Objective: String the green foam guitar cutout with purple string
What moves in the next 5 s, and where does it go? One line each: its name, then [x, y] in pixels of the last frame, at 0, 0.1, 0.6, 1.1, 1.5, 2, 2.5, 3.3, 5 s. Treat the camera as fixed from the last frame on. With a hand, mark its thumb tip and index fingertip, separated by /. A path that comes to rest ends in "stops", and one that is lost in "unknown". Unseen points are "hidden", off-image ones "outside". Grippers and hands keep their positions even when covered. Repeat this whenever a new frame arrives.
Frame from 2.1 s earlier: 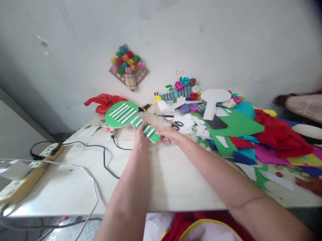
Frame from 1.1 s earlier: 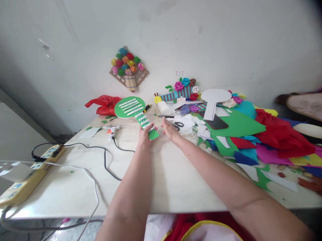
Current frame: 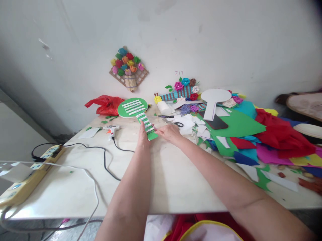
left hand: [141, 120]/[149, 123] [143, 120]/[149, 122] [140, 120]/[150, 123] [137, 121]/[150, 123] [149, 122]/[147, 123] [141, 121]/[149, 123] [142, 122]/[150, 123] [145, 122]/[151, 122] unknown
right hand: [155, 132]/[158, 133] [156, 131]/[157, 131] [154, 129]/[158, 132] [151, 129]/[155, 131] [152, 128]/[154, 129] [157, 127]/[158, 128] [158, 128]/[160, 129] [158, 129]/[159, 131] [160, 115]/[164, 119]

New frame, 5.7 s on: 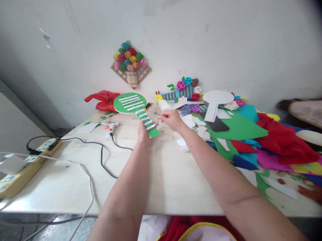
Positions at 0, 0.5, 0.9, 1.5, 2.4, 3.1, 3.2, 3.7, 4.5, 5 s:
right hand: [158, 117]/[159, 120] [152, 120]/[154, 118] [153, 125]/[155, 126] [152, 126]/[155, 124] [159, 128]/[158, 131] [159, 134]/[160, 136] [158, 129]/[159, 131] [155, 116]/[157, 122] [153, 117]/[155, 123] [155, 117]/[157, 119]

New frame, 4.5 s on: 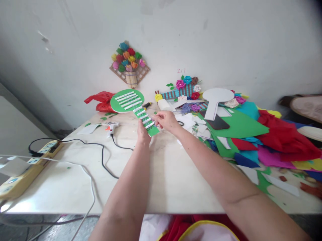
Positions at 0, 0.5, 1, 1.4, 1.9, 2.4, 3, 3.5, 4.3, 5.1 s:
left hand: [140, 119]/[147, 117] [140, 118]/[146, 117] [141, 117]/[148, 116] [143, 116]/[151, 115] [137, 117]/[144, 116] [137, 117]/[147, 116] [135, 117]/[145, 117] [131, 118]/[140, 116] [135, 119]/[143, 117] [135, 119]/[144, 120]
right hand: [153, 117]/[155, 123] [155, 117]/[156, 119] [159, 115]/[160, 120] [158, 118]/[160, 122] [156, 128]/[157, 128] [154, 127]/[151, 127] [154, 127]/[153, 130] [155, 130]/[156, 132] [151, 128]/[147, 127] [153, 130]/[152, 131]

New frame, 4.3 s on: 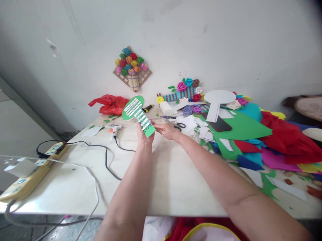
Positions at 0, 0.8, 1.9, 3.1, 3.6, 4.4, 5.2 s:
green foam guitar cutout: [137, 112] [134, 112] [142, 108] [143, 108] [147, 110] [149, 113] [138, 114]
purple string: [152, 125] [154, 126] [160, 127] [159, 127] [159, 125] [161, 128] [152, 132]
left hand: [138, 121]/[145, 120] [138, 121]/[146, 122] [145, 122]/[154, 123] [147, 122]/[155, 123] [150, 122]/[155, 123] [149, 122]/[157, 123] [139, 123]/[147, 123]
right hand: [154, 130]/[150, 129] [155, 132]/[154, 134] [160, 125]/[161, 128] [159, 129]/[159, 129] [159, 124]/[160, 126] [163, 125]/[165, 129] [176, 121]/[175, 124]

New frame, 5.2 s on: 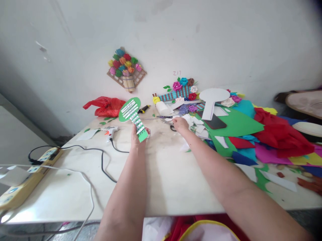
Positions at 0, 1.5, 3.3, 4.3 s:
green foam guitar cutout: [133, 115] [154, 112] [163, 109] [150, 120]
purple string: [148, 133] [161, 128] [161, 129] [123, 114]
left hand: [135, 124]/[142, 124] [152, 124]/[158, 126] [158, 124]/[168, 131] [117, 115]/[125, 115]
right hand: [172, 120]/[172, 123] [161, 117]/[160, 122] [173, 112]/[161, 121] [162, 120]/[159, 132]

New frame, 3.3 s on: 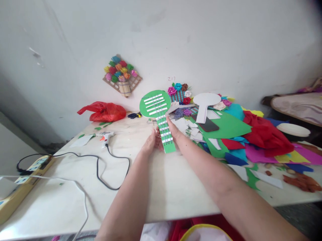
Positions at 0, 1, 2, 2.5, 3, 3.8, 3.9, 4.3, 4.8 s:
green foam guitar cutout: [159, 114] [146, 125] [166, 107] [176, 104] [181, 103] [181, 104] [181, 104] [178, 100] [139, 95]
purple string: [157, 133] [119, 119] [155, 122] [163, 131] [164, 134] [164, 137] [164, 138] [166, 138] [152, 135]
left hand: [154, 128]/[164, 135] [113, 121]/[121, 120] [157, 124]/[158, 130] [164, 131]/[163, 137] [164, 129]/[164, 140] [165, 132]/[161, 142] [165, 132]/[163, 141] [163, 132]/[164, 136] [146, 126]/[147, 129]
right hand: [168, 116]/[157, 125] [158, 124]/[155, 136] [173, 111]/[163, 118] [184, 109]/[170, 112] [188, 109]/[174, 112] [188, 110]/[173, 113] [187, 110]/[172, 114] [184, 108]/[168, 109] [160, 124]/[154, 128]

